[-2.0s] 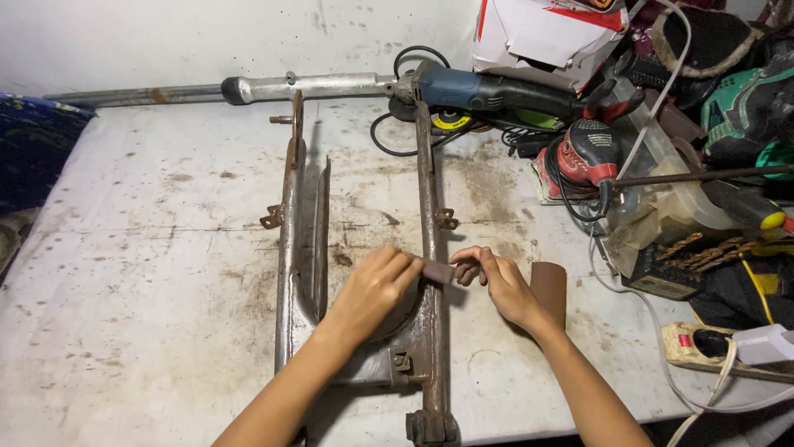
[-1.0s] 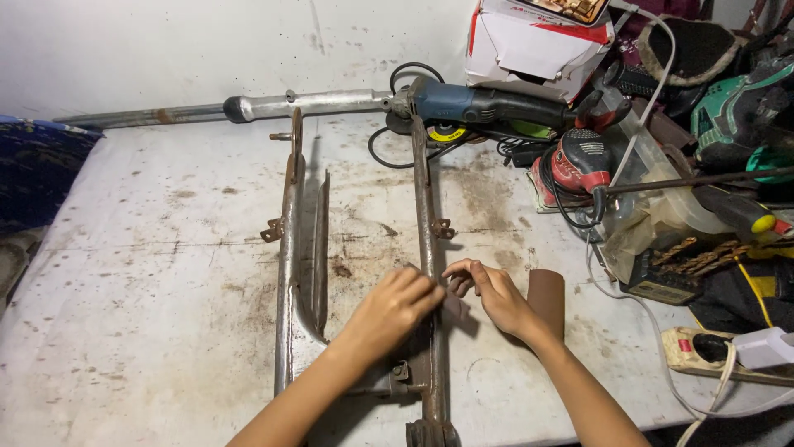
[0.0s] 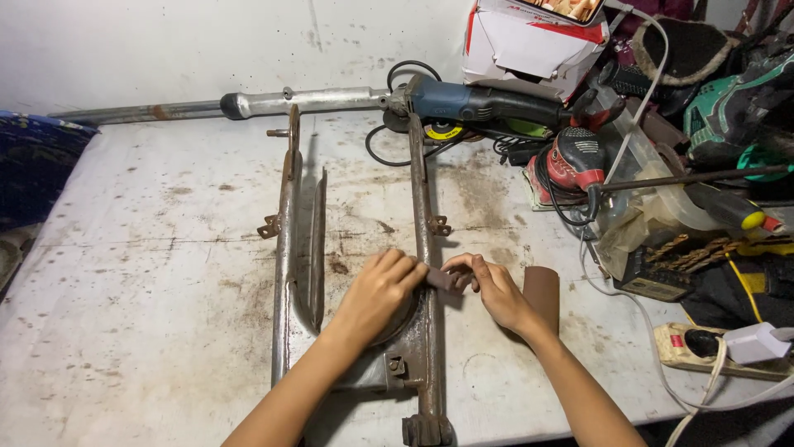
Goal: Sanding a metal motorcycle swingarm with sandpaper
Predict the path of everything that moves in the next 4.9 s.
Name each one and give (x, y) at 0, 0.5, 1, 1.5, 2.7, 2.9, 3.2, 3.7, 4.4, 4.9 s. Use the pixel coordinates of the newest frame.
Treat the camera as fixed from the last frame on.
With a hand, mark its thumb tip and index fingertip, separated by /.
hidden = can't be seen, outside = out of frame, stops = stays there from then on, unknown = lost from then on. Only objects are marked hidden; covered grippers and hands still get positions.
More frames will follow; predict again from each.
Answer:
rolled piece of brown sandpaper: (435, 278) (419, 271) (421, 270) (429, 277) (435, 279) (441, 288) (422, 283) (417, 279) (411, 263) (413, 276)
left hand: (409, 279)/(420, 273) (398, 274)/(405, 267) (399, 274)/(406, 268) (405, 280)/(413, 274) (415, 288)/(423, 279) (422, 287)/(426, 281) (406, 277)/(420, 266) (328, 226)/(292, 194) (336, 220)/(289, 190) (338, 225)/(290, 187)
right hand: (475, 254)/(441, 270) (474, 253)/(440, 271) (476, 253)/(441, 271) (475, 253)/(441, 272) (473, 256)/(440, 274) (475, 256)/(441, 272) (421, 297)/(417, 256) (425, 303)/(425, 272) (428, 277)/(419, 265) (430, 290)/(424, 268)

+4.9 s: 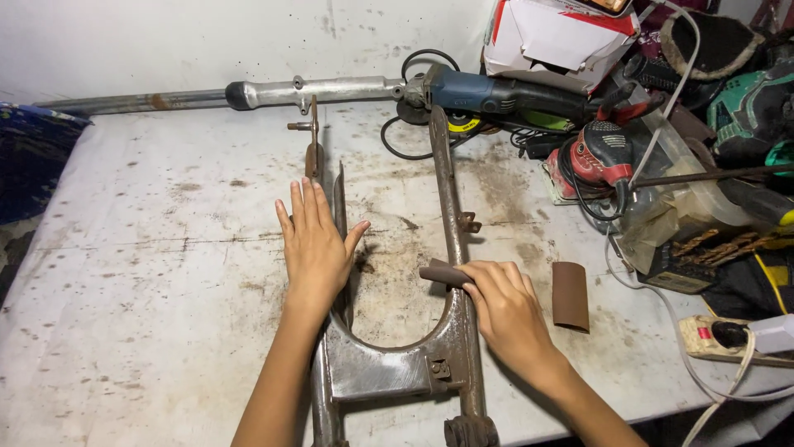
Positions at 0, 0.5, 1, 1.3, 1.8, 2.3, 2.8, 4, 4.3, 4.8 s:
rolled piece of brown sandpaper: (450, 274) (450, 271) (443, 240) (451, 246) (452, 276) (453, 274) (450, 260) (452, 275) (451, 234) (465, 280)
right hand: (469, 289)/(461, 266) (466, 284)/(458, 271) (457, 255)/(453, 244) (467, 253)/(461, 242) (469, 286)/(460, 273) (470, 286)/(460, 273) (466, 272)/(458, 260) (470, 288)/(459, 277) (465, 244)/(459, 231) (480, 292)/(469, 278)

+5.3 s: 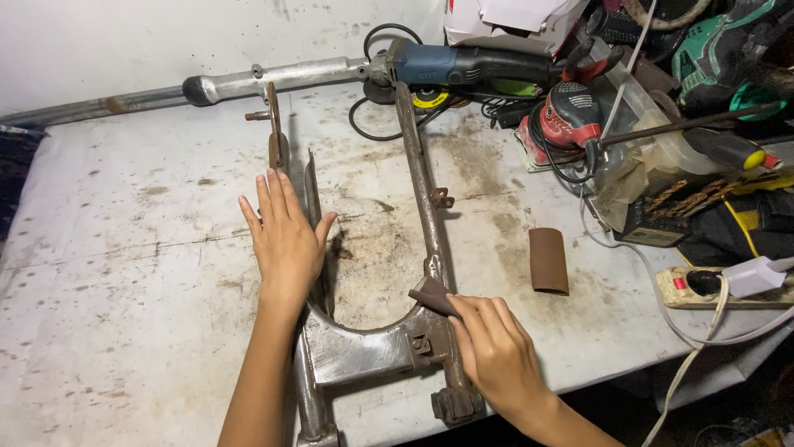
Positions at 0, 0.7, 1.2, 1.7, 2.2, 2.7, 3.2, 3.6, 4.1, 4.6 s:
rolled piece of brown sandpaper: (438, 299) (440, 276) (454, 291) (443, 286) (455, 280) (454, 258) (455, 274) (446, 257) (444, 247) (447, 226)
right hand: (454, 320)/(450, 295) (436, 288)/(446, 270) (443, 289)/(464, 283) (432, 288)/(453, 280) (436, 279)/(458, 272) (441, 259)/(455, 255) (436, 270)/(454, 262) (431, 262)/(446, 255) (434, 256)/(447, 248) (435, 236)/(451, 229)

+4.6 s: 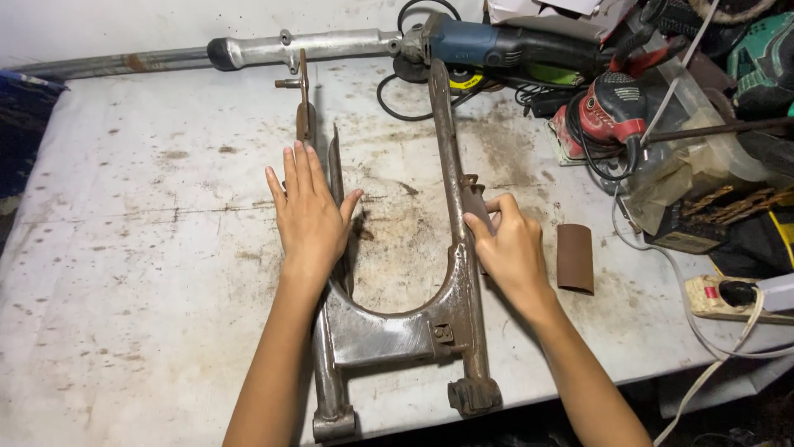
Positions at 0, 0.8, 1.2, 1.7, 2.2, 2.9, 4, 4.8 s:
rolled piece of brown sandpaper: (476, 214) (468, 267) (472, 261) (464, 273) (491, 304) (474, 280) (476, 258) (475, 278)
right hand: (463, 223)/(479, 217) (456, 273)/(468, 266) (457, 266)/(472, 260) (452, 284)/(464, 277) (481, 304)/(493, 301) (469, 285)/(475, 282) (466, 260)/(479, 262) (462, 281)/(477, 279)

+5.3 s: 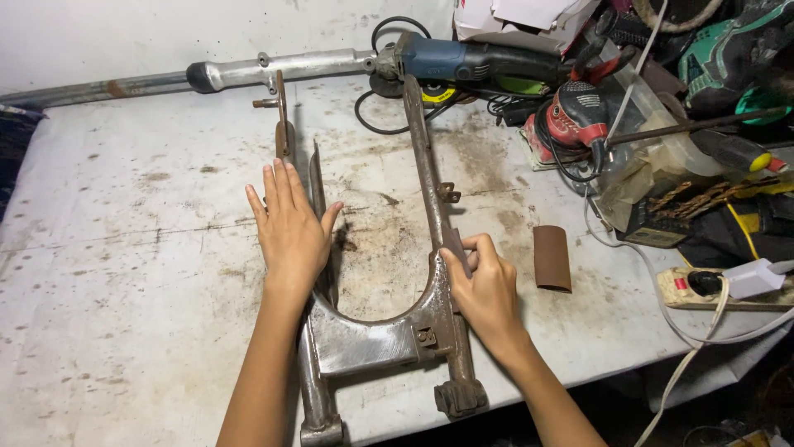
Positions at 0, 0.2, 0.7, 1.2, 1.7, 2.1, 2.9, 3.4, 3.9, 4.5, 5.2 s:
rolled piece of brown sandpaper: (457, 253) (461, 306) (454, 275) (439, 307) (462, 263) (443, 283) (440, 277) (445, 263) (446, 260) (453, 262) (428, 303)
right hand: (442, 258)/(455, 256) (452, 313)/(464, 308) (444, 282)/(456, 273) (426, 321)/(436, 304) (448, 266)/(458, 256) (429, 295)/(437, 284) (430, 289)/(438, 270) (446, 283)/(447, 248) (452, 277)/(446, 247) (464, 277)/(457, 249) (441, 321)/(424, 290)

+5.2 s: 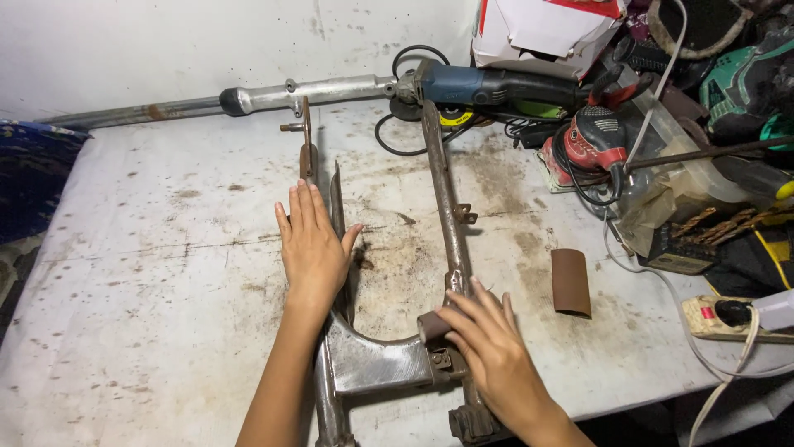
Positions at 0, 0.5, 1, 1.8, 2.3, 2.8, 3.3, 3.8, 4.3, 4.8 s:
rolled piece of brown sandpaper: (443, 322) (464, 287) (447, 319) (457, 289) (458, 298) (465, 302) (457, 306) (467, 303) (481, 277) (469, 298)
left hand: (362, 224)/(312, 185) (361, 224)/(312, 186) (363, 224)/(311, 185) (361, 223)/(309, 187) (366, 247)/(318, 209) (374, 256)/(323, 214) stops
right hand: (456, 341)/(439, 309) (469, 304)/(459, 276) (457, 332)/(439, 307) (471, 305)/(454, 281) (470, 309)/(453, 288) (470, 322)/(455, 294) (465, 318)/(444, 301) (474, 320)/(455, 299) (485, 293)/(470, 271) (473, 315)/(456, 294)

